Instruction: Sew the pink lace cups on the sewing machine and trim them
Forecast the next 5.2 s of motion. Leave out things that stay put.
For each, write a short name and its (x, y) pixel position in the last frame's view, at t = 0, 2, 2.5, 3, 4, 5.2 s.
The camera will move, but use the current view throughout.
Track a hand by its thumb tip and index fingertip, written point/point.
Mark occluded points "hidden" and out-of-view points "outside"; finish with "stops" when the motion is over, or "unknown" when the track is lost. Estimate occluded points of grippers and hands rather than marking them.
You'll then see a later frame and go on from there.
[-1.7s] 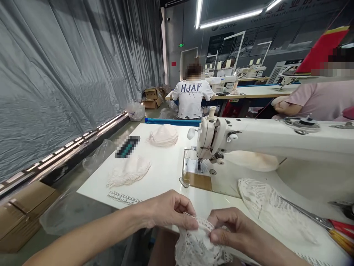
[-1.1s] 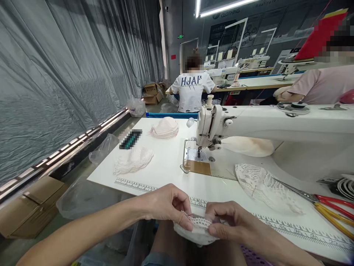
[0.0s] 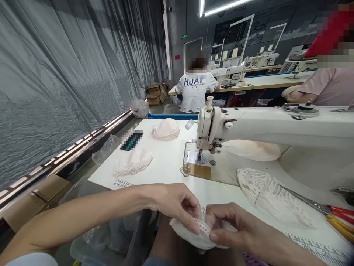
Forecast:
pale pink lace cup: (195, 233) (204, 161) (207, 159) (208, 158) (194, 213) hidden
left hand: (210, 252)/(196, 228) (195, 162)/(201, 160) (196, 162)/(197, 165) (194, 159)/(198, 160) (191, 202)/(193, 204) unknown
right hand: (209, 239)/(211, 242) (211, 166)/(204, 159) (209, 174)/(205, 167) (208, 178)/(205, 165) (213, 207)/(215, 219) unknown

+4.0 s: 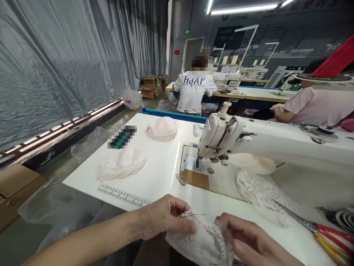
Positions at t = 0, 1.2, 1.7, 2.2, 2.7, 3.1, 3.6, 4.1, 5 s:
pale pink lace cup: (200, 241) hidden hidden outside outside outside outside outside outside
pale pink lace cup: (260, 194) (260, 194) (245, 188) outside outside outside outside outside outside

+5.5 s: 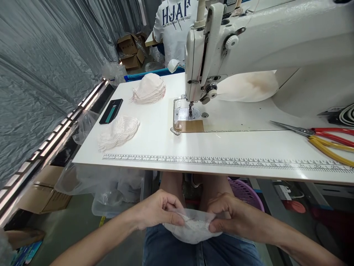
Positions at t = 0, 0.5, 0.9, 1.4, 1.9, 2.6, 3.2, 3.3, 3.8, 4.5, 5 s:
pale pink lace cup: (191, 227) (190, 224) (188, 222) (190, 224) (194, 222) (196, 221) (199, 225) (197, 225) (197, 225) (200, 231) (195, 232)
pale pink lace cup: (195, 227) (194, 223) (191, 222) (193, 223) (198, 221) (199, 222) (202, 226) (200, 226) (200, 225) (203, 230) (198, 232)
left hand: (190, 224)/(186, 221) (190, 221)/(190, 216) (192, 218)/(190, 215) (193, 227)/(191, 221) (192, 228)/(192, 218) (197, 222)/(196, 216) (198, 222)/(197, 221) (198, 223)/(197, 221) (198, 221)/(197, 222) (202, 233)/(200, 230) (194, 228)/(194, 227)
right hand: (207, 228)/(208, 235) (204, 229)/(204, 232) (200, 225)/(198, 222) (199, 225)/(199, 225) (200, 221)/(203, 223) (201, 221)/(204, 226) (206, 232)/(211, 235) (205, 231)/(207, 231) (201, 226)/(208, 230) (199, 234)/(209, 237) (200, 243)/(213, 247)

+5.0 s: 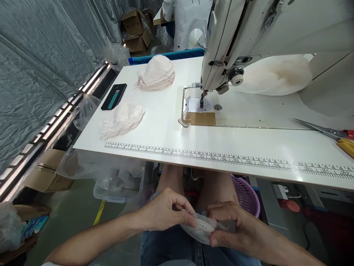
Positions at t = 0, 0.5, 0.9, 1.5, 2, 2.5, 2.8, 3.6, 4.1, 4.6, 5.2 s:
pale pink lace cup: (200, 229) (198, 227) (200, 229) (198, 224) (197, 223) (195, 223) (197, 223) (189, 193) (197, 212) (199, 218) (201, 219)
pale pink lace cup: (204, 229) (201, 227) (202, 228) (202, 224) (201, 223) (198, 223) (199, 223) (193, 196) (201, 212) (203, 217) (205, 219)
left hand: (200, 225)/(199, 223) (201, 225)/(200, 224) (202, 222)/(199, 222) (199, 221)/(196, 218) (197, 229)/(197, 219) (196, 226)/(195, 220) (195, 227)/(194, 223) (182, 195)/(182, 198) (178, 200)/(189, 205) (196, 214)/(195, 216) (191, 221)/(193, 218)
right hand: (206, 241)/(219, 245) (199, 228)/(211, 235) (204, 232)/(215, 235) (206, 227)/(209, 232) (205, 225)/(209, 231) (200, 223)/(203, 228) (200, 223)/(202, 228) (196, 196)/(194, 199) (206, 205)/(209, 208) (206, 212)/(205, 211) (210, 210)/(212, 215)

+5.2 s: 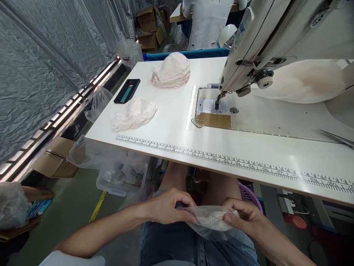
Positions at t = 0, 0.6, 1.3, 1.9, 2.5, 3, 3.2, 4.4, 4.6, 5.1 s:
pale pink lace cup: (210, 222) (210, 221) (210, 222) (207, 220) stops
pale pink lace cup: (214, 222) (215, 220) (214, 223) (210, 221) (209, 216) stops
left hand: (199, 222)/(200, 220) (199, 223)/(202, 217) (208, 235)/(206, 219) (203, 227)/(200, 218) (205, 224)/(200, 219) (206, 227)/(203, 218) (210, 226)/(206, 221) (207, 224)/(205, 218) (206, 223)/(203, 218) (212, 230)/(209, 215)
right hand: (221, 214)/(221, 219) (222, 213)/(224, 220) (213, 216)/(214, 223) (210, 219)/(211, 221) (207, 221)/(209, 224) (207, 220)/(208, 227) (207, 220)/(209, 228) (205, 219)/(210, 224) (205, 219)/(209, 224) (205, 218)/(212, 229)

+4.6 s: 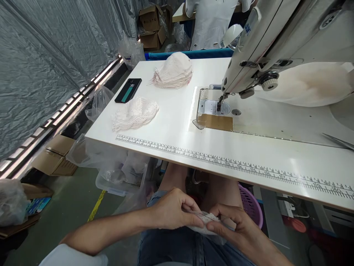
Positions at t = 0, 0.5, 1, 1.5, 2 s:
pale pink lace cup: (205, 223) (206, 222) (207, 234) (211, 231) (261, 242)
pale pink lace cup: (209, 223) (210, 222) (211, 234) (215, 232) (265, 246)
left hand: (206, 226)/(203, 221) (212, 234)/(209, 219) (218, 236)/(203, 227) (225, 234)/(218, 226) (268, 256)/(248, 248)
right hand: (205, 223)/(209, 228) (205, 222)/(212, 233) (212, 226)/(225, 238) (218, 228)/(229, 235) (321, 246)/(310, 252)

